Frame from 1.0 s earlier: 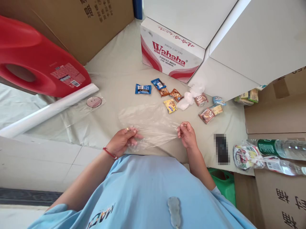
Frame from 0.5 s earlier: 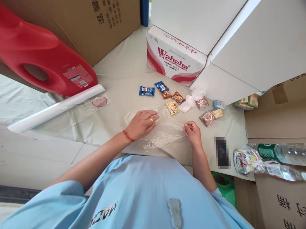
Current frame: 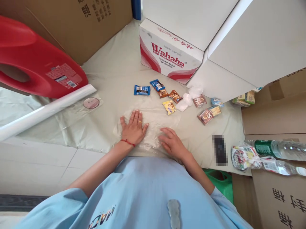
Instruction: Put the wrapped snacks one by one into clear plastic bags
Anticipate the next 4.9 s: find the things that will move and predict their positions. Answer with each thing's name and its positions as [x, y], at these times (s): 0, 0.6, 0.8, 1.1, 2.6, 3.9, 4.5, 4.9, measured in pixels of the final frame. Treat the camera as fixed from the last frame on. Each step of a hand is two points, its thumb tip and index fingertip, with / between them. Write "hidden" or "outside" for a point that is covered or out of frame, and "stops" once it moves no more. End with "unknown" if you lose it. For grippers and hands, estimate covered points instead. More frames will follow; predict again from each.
clear plastic wrap sheet: [153, 129] [148, 134] stops
yellow snack packet: [169, 107] [169, 107] [169, 107] [169, 107] [142, 129] hidden hidden hidden
red-brown snack packet: [175, 96] [175, 96] [175, 96] [175, 96] [175, 96] [142, 129] [148, 125] [144, 126]
clear plastic wrap sheet: [182, 106] [182, 106] [190, 103] [187, 102] [189, 112] stops
left hand: [146, 123]/[143, 112] [133, 121]/[136, 116] [132, 126]/[135, 116] [131, 130]/[134, 119] [132, 130]/[133, 118] [132, 129]/[134, 118] [131, 129]/[133, 118] [129, 129]/[129, 117]
right hand: [165, 141]/[160, 139] [178, 114]/[174, 109] [185, 112]/[183, 108] [182, 105]/[181, 103] [143, 136]/[142, 125] [146, 125]/[146, 123] [145, 131]/[145, 120] [148, 138]/[148, 127]

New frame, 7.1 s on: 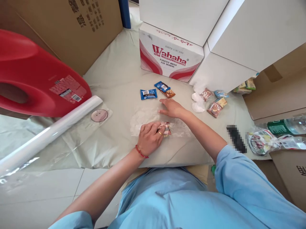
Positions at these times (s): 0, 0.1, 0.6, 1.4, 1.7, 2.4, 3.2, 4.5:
clear plastic wrap sheet: [159, 123] [158, 123] [158, 122] [154, 123] [157, 126] [157, 128] [168, 129] [172, 120]
red-brown snack packet: [164, 128] [164, 129] [163, 129] [157, 128] [156, 128] [153, 130] [160, 127] hidden
left hand: [163, 131]/[166, 127] [162, 131]/[165, 127] [162, 132]/[166, 126] [161, 132]/[161, 135] [155, 135]/[156, 141] [150, 129]/[149, 120] [162, 137]/[168, 128] [152, 132]/[153, 125]
right hand: [160, 111]/[160, 102] [159, 113]/[159, 105] [165, 108]/[164, 109] [164, 131]/[159, 130] [160, 135]/[152, 131] [158, 137]/[151, 134] [178, 130]/[179, 125] [177, 118]/[174, 115]

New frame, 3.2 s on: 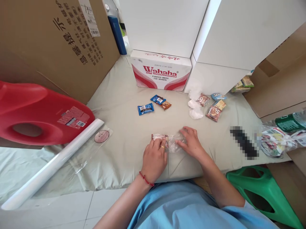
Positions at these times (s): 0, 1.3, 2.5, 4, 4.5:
clear plastic wrap sheet: [167, 141] [168, 133] hidden [209, 100] [209, 100]
yellow snack packet: hidden [168, 133] hidden [209, 100] [209, 100]
clear plastic wrap sheet: [196, 114] [196, 114] [196, 114] [181, 121] [170, 125]
left hand: [162, 150]/[167, 139] [150, 147]/[150, 140] [170, 128]/[171, 130] [167, 122]/[164, 119] [167, 121]/[165, 124]
right hand: [178, 140]/[178, 135] [173, 130]/[171, 127] unknown

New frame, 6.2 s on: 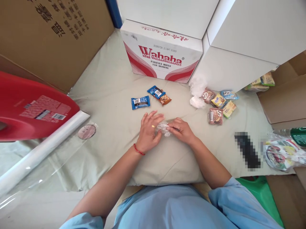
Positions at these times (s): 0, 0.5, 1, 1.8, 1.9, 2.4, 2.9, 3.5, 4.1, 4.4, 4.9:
clear plastic wrap sheet: [164, 128] [157, 121] [166, 126] [167, 116] [168, 114] [168, 114] [174, 116] [168, 121] [170, 122] [163, 125] [167, 122]
left hand: [162, 128]/[163, 122] [146, 114]/[146, 118] [157, 120]/[153, 119] [144, 115]/[142, 116] [142, 113]/[138, 115] [147, 113]/[142, 115] [158, 125]/[154, 123] [157, 124]/[155, 125] [160, 128]/[158, 128] [155, 123]/[153, 124] [156, 128]/[151, 125]
right hand: [167, 129]/[165, 128] [173, 125]/[170, 125] [176, 118]/[175, 121] [189, 112]/[187, 112] [192, 110]/[190, 111] [192, 109]/[193, 108] [157, 120]/[156, 114] [161, 120]/[162, 119] [162, 125]/[159, 123] [173, 119]/[171, 114] [169, 126]/[169, 124]

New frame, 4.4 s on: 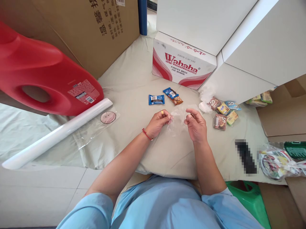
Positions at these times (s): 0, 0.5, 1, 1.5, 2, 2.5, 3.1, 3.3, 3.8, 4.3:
clear plastic wrap sheet: [179, 120] [182, 118] [184, 138] [193, 135] [195, 139] [186, 149] [183, 148] [184, 146] [178, 141] [172, 145]
left hand: [173, 117]/[169, 118] [173, 121]/[167, 119] [168, 119]/[164, 119] [167, 120]/[168, 133] [194, 140]/[187, 143] [156, 148]/[149, 148] [166, 136]/[166, 127] [166, 131]/[166, 121] [165, 127]/[165, 117] [164, 127]/[166, 118]
right hand: [189, 116]/[187, 111] [182, 122]/[181, 121] [207, 125]/[208, 128] [208, 124]/[210, 129] [212, 132]/[209, 135] [207, 131]/[206, 133] [198, 131]/[199, 127] [205, 129]/[205, 123] [193, 143]/[190, 138] [169, 95]/[172, 90]

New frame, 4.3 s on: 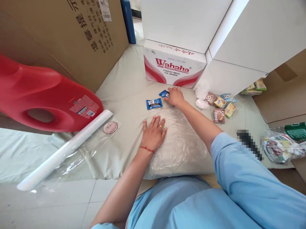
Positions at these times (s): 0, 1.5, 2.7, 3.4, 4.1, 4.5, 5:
clear plastic wrap sheet: [176, 143] [176, 143] [176, 143] [176, 143] [176, 143] [176, 133] [173, 126]
blue snack packet: [164, 94] [186, 122] [175, 132] [173, 133] [177, 133] stops
right hand: [165, 97]/[168, 91] [180, 125]/[185, 123] [177, 136]/[170, 126] [174, 137]/[170, 127] [190, 161]/[188, 141] [197, 149]/[192, 151] [190, 123]/[188, 123]

